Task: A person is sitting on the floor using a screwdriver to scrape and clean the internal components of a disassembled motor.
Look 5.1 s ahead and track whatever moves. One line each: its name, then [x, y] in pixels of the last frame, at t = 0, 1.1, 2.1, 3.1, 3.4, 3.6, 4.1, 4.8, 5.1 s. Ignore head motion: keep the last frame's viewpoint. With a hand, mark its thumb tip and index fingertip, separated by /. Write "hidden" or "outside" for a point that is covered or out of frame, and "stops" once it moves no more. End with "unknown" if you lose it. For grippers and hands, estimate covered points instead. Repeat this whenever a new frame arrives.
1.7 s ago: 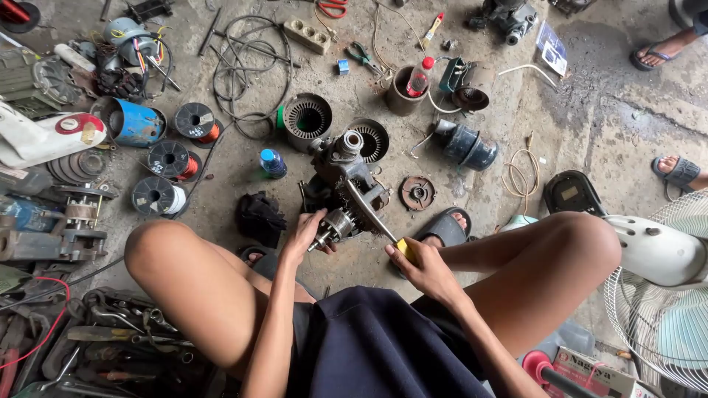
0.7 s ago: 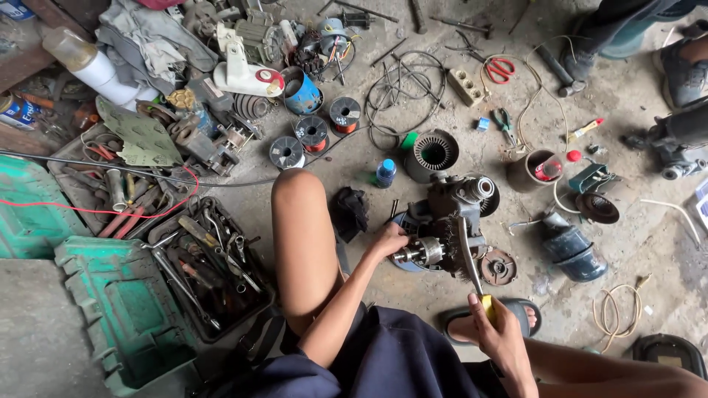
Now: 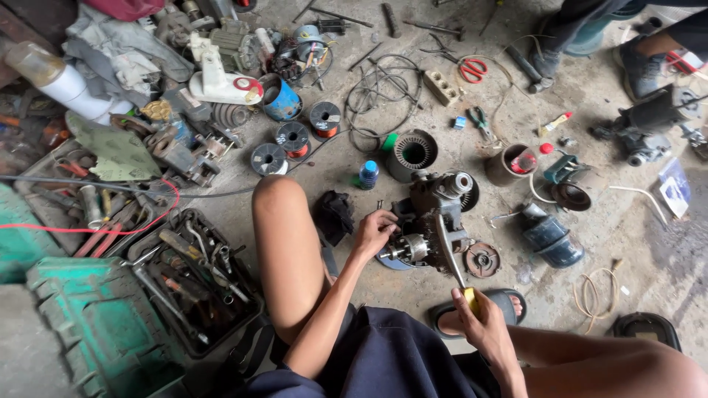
wire brush with yellow handle: [456, 269] [456, 273] [450, 277] [446, 276] [439, 246] [434, 263] [432, 247] [456, 268] [439, 225]
left hand: [393, 229]/[395, 219] [399, 228]/[390, 230] [415, 261]/[404, 236] [415, 263]/[403, 245] [414, 263]/[403, 247] [414, 265]/[404, 245] [413, 269]/[400, 251] [414, 264]/[405, 242] [420, 260]/[402, 236]
right hand: [454, 291]/[457, 314] [453, 295]/[458, 319] [454, 303]/[464, 324] [446, 302]/[458, 312] [439, 272]/[449, 278] [431, 294]/[443, 297] [429, 277]/[443, 275] [457, 304]/[473, 300] [445, 255]/[462, 267]

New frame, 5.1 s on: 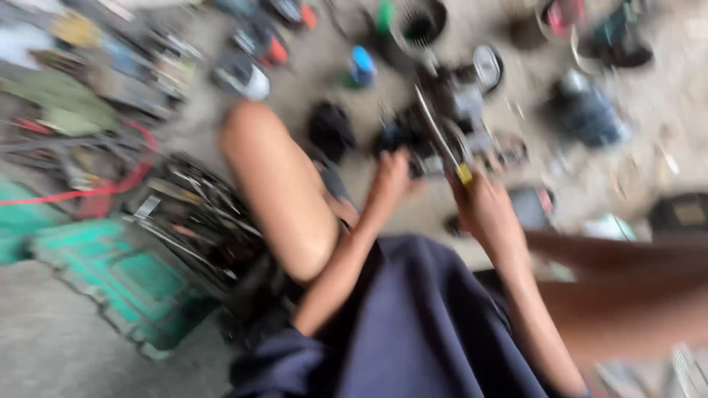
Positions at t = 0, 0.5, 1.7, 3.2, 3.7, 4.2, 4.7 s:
wire brush with yellow handle: [447, 146] [452, 192] [476, 214] [456, 184] [441, 172] [446, 198] [457, 222]
metal motor rotor with shaft: [425, 161] [428, 183] [437, 192] [417, 188] [422, 196] [420, 193] [419, 190]
left hand: [423, 184]/[405, 158] [423, 200]/[413, 170] [437, 215]/[439, 187] [409, 200]/[404, 174] [412, 212]/[408, 185] [413, 204]/[406, 182] [417, 203]/[408, 175]
right hand: [451, 180]/[468, 192] [457, 229]/[472, 238] [472, 238]/[478, 257] [452, 221]/[460, 228] [441, 198]/[453, 205] [446, 224]/[458, 234] [458, 253]/[476, 270]

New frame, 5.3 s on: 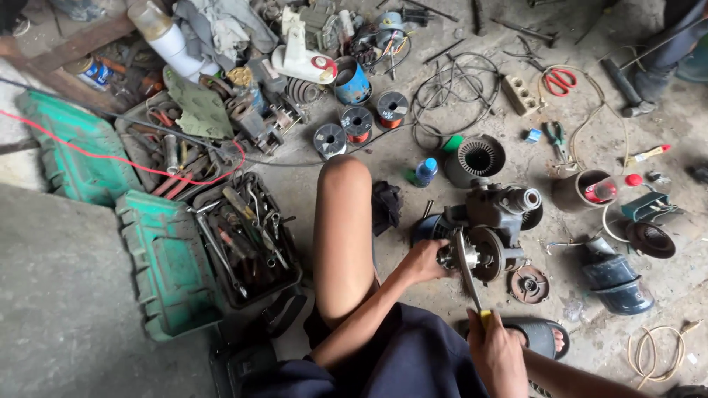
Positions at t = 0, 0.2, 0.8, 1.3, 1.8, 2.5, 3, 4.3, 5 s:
wire brush with yellow handle: [473, 287] [473, 279] [473, 260] [500, 284] [495, 295] [519, 268] [500, 282] [486, 275] [496, 301]
left hand: [461, 279]/[449, 240] [457, 274]/[449, 255] [458, 273]/[445, 251] [467, 271]/[442, 254] [460, 283]/[455, 261] [469, 279]/[457, 252] [472, 277]/[458, 255] [464, 276]/[456, 244] [460, 286]/[447, 262]
right hand: [471, 318]/[481, 328] [473, 313]/[485, 322] [470, 284]/[476, 303] [498, 307]/[514, 340] [488, 322]/[491, 334] [510, 298]/[522, 314] [491, 312]/[509, 325] [477, 306]/[489, 310] [489, 337]/[504, 340]

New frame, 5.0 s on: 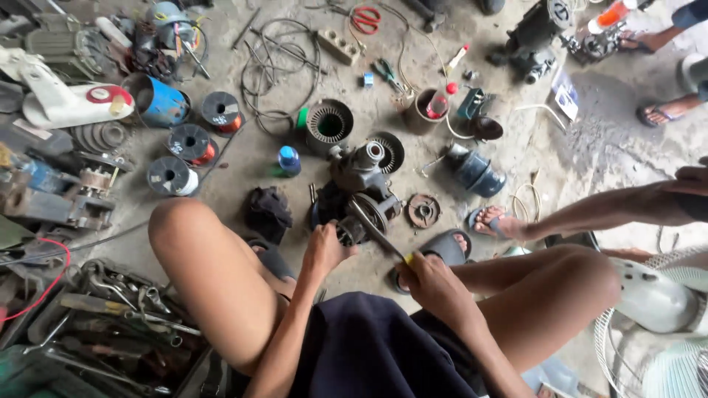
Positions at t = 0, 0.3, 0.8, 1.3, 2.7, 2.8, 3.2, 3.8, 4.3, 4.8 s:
wire brush with yellow handle: [389, 243] [381, 222] [373, 242] [368, 218] [359, 203] [371, 235] [362, 219] [364, 233] [369, 238] [390, 248]
left hand: [359, 248]/[338, 235] [358, 246]/[336, 234] [346, 243]/[331, 221] [351, 240]/[334, 228] [356, 241]/[333, 225] [357, 242]/[333, 228] [353, 246]/[331, 222] [349, 247]/[331, 235] [349, 244]/[331, 221] [358, 243]/[338, 224]
right hand: [401, 277]/[413, 270] [388, 251]/[403, 255] [383, 267]/[397, 269] [373, 243]/[383, 244] [371, 230]/[381, 229] [378, 266]/[392, 264] [377, 245]/[387, 246] [372, 260]/[388, 263] [377, 264]/[396, 269] [405, 278]/[417, 280]

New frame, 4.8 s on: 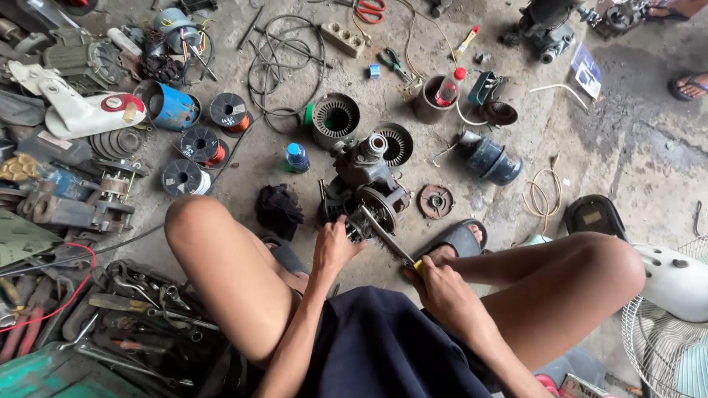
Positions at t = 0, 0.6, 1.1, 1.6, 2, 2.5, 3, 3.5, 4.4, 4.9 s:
wire brush with yellow handle: [396, 245] [375, 216] [366, 206] [361, 197] [369, 210] [371, 205] [368, 198] [358, 190] [350, 191] [399, 225]
metal motor rotor with shaft: [358, 227] [360, 223] [360, 225] [361, 221] [362, 223] [364, 215] [367, 216] [364, 213] stops
left hand: [365, 240]/[344, 221] [361, 239]/[341, 216] [365, 239]/[345, 218] [364, 241]/[346, 217] [366, 240]/[346, 217] [366, 229]/[352, 212] stops
right hand: [411, 276]/[424, 277] [384, 244]/[397, 244] [375, 229]/[389, 229] [371, 222]/[382, 217] [378, 236]/[392, 237] [383, 235]/[394, 228] [375, 227]/[390, 218] [366, 214]/[384, 210] [354, 214]/[371, 211] [410, 250]/[434, 257]

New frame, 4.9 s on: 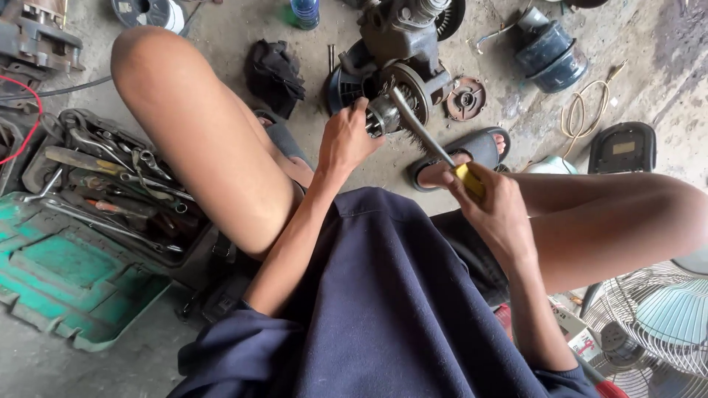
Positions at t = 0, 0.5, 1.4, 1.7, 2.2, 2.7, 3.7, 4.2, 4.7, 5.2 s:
wire brush with yellow handle: [436, 146] [416, 156] [402, 124] [407, 125] [409, 131] [431, 118] [413, 158] [381, 92] [430, 157] [391, 123]
metal motor rotor with shaft: [383, 115] [385, 113] [384, 110] [383, 115] [381, 114] [385, 111] [376, 117] [376, 117] [373, 121] [369, 125]
left hand: [381, 133]/[366, 106] [385, 134]/[371, 106] [387, 126]/[369, 99] [389, 132]/[370, 105] [387, 128]/[365, 103] [379, 136]/[364, 87] [383, 134]/[368, 102] [376, 135]/[375, 118] [358, 91]/[388, 120] [367, 98]/[382, 125]
right hand: [442, 180]/[464, 194] [421, 193]/[436, 195] [400, 158]/[417, 163] [407, 158]/[425, 162] [407, 165]/[423, 168] [426, 149]/[437, 167] [419, 190]/[438, 201] [383, 119]/[399, 129] [433, 184]/[442, 197] [394, 152]/[411, 161]

